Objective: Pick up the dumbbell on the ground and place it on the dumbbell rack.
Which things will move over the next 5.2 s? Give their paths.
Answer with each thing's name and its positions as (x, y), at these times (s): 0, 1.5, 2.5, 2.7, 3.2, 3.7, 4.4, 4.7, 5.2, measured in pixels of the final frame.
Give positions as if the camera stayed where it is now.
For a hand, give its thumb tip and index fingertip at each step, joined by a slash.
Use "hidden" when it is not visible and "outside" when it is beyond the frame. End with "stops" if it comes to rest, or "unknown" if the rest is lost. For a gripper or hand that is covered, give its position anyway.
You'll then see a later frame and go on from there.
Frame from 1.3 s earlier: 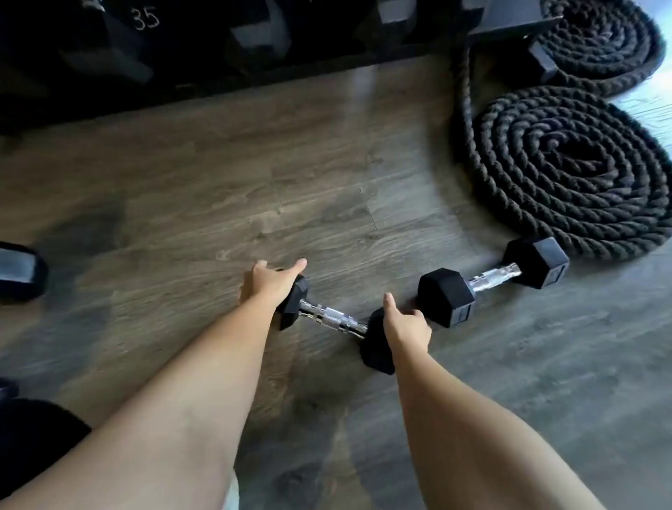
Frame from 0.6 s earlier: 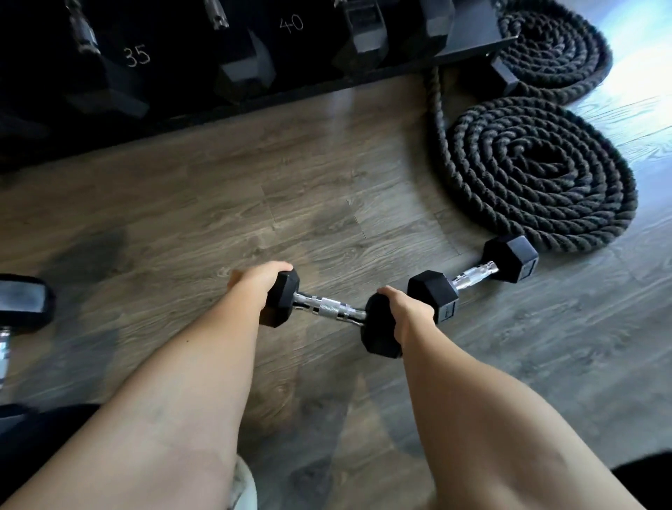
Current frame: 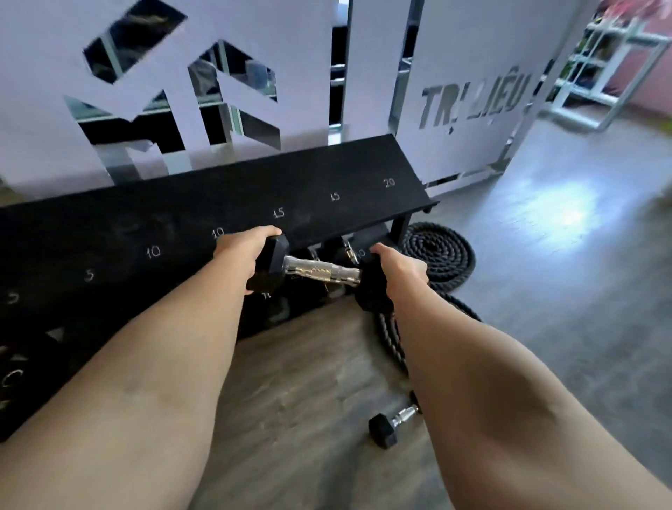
small black hex dumbbell: (321, 271) (268, 185) (279, 209) stops
left hand: (285, 219)/(257, 235) (258, 145)/(250, 147) (270, 121)/(263, 122) (278, 95)/(271, 92) (303, 80)/(290, 54) (338, 159)/(323, 140) (415, 247)/(383, 250) (402, 301)/(378, 310) (383, 372)/(365, 384)
right hand: (369, 235)/(391, 260) (291, 173)/(295, 188) (304, 132)/(310, 136) (309, 103)/(319, 103) (324, 86)/(344, 59) (373, 162)/(392, 141) (454, 246)/(458, 229) (449, 289)/(451, 277) (420, 358)/(424, 349)

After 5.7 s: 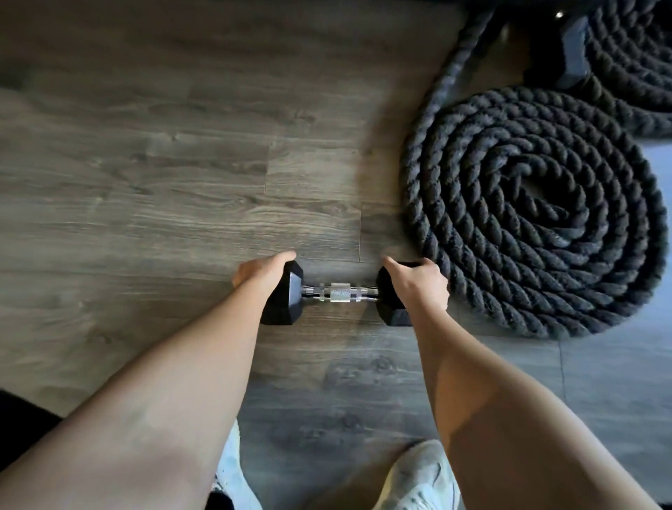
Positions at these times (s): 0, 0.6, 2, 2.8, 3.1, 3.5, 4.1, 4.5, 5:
left hand: (297, 252)/(265, 272) (312, 266)/(278, 271) unknown
right hand: (386, 255)/(405, 268) (387, 270)/(412, 288) unknown

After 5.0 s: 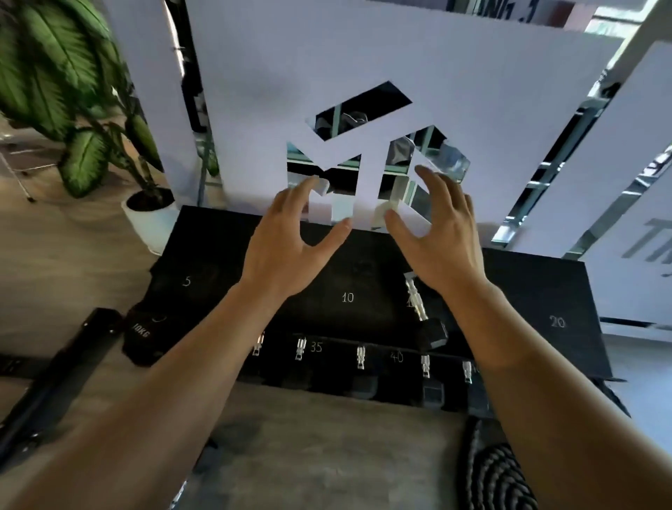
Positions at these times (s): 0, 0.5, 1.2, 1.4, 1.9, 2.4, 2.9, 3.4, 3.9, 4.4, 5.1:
large black hex dumbbell: (180, 491) (180, 491) (180, 491) (180, 491) (180, 491) (180, 491) (180, 491) (180, 491) (177, 494) (175, 493) (174, 472)
left hand: (347, 220)/(317, 174) outside outside outside outside/(9, 268) (65, 355)/(114, 342) (138, 443)/(164, 429) (203, 462)/(216, 453) (208, 456)/(209, 455) (207, 456)/(207, 456) (203, 435)/(206, 434)
right hand: (393, 209)/(423, 166) (137, 372)/(194, 285) outside outside (21, 313)/(72, 301) (39, 418)/(72, 445) outside outside outside outside outside

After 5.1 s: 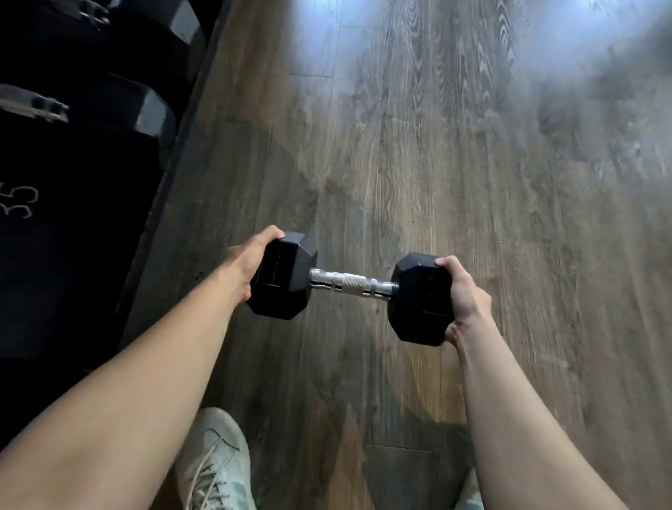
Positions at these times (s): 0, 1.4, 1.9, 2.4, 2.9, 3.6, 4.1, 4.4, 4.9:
large black hex dumbbell: (353, 285) (36, 231) (22, 231) outside outside outside outside outside outside
left hand: (284, 231)/(281, 245) outside outside outside outside outside outside outside outside
right hand: (434, 255)/(432, 270) (105, 140)/(166, 178) (124, 187)/(111, 154) (77, 179)/(66, 149) (2, 188)/(33, 180) (12, 194)/(40, 197) (9, 194)/(38, 199) (8, 194)/(36, 200) (40, 59)/(57, 64)

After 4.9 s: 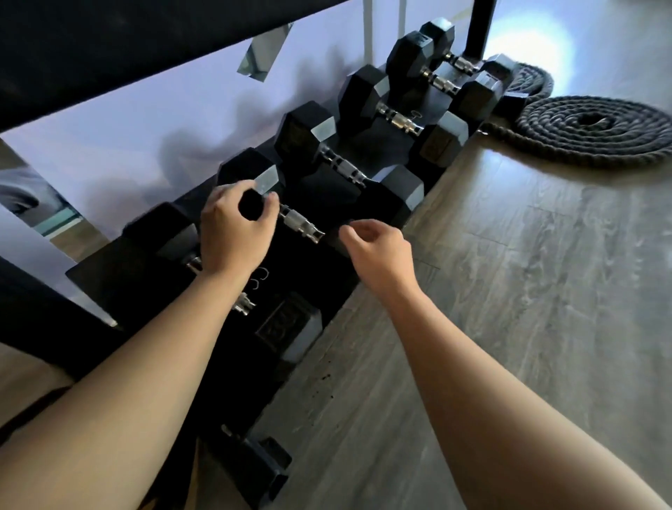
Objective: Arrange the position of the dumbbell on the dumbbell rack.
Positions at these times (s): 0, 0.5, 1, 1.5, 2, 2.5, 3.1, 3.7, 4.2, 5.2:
left hand: (269, 193)/(252, 184) (609, 236)/(555, 187) unknown
right hand: (342, 225)/(343, 224) outside unknown

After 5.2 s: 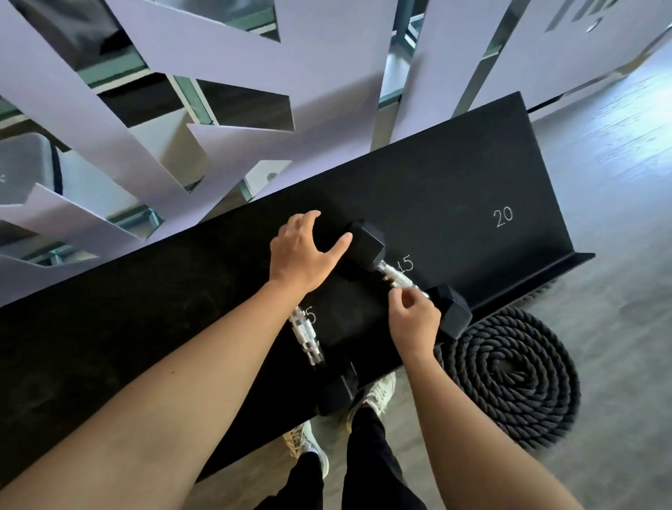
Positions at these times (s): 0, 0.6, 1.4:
left hand: (347, 235)/(316, 213) (389, 254)/(364, 215) (414, 242)/(410, 201)
right hand: (396, 290)/(389, 297) (443, 281)/(436, 281) (442, 300)/(430, 304)

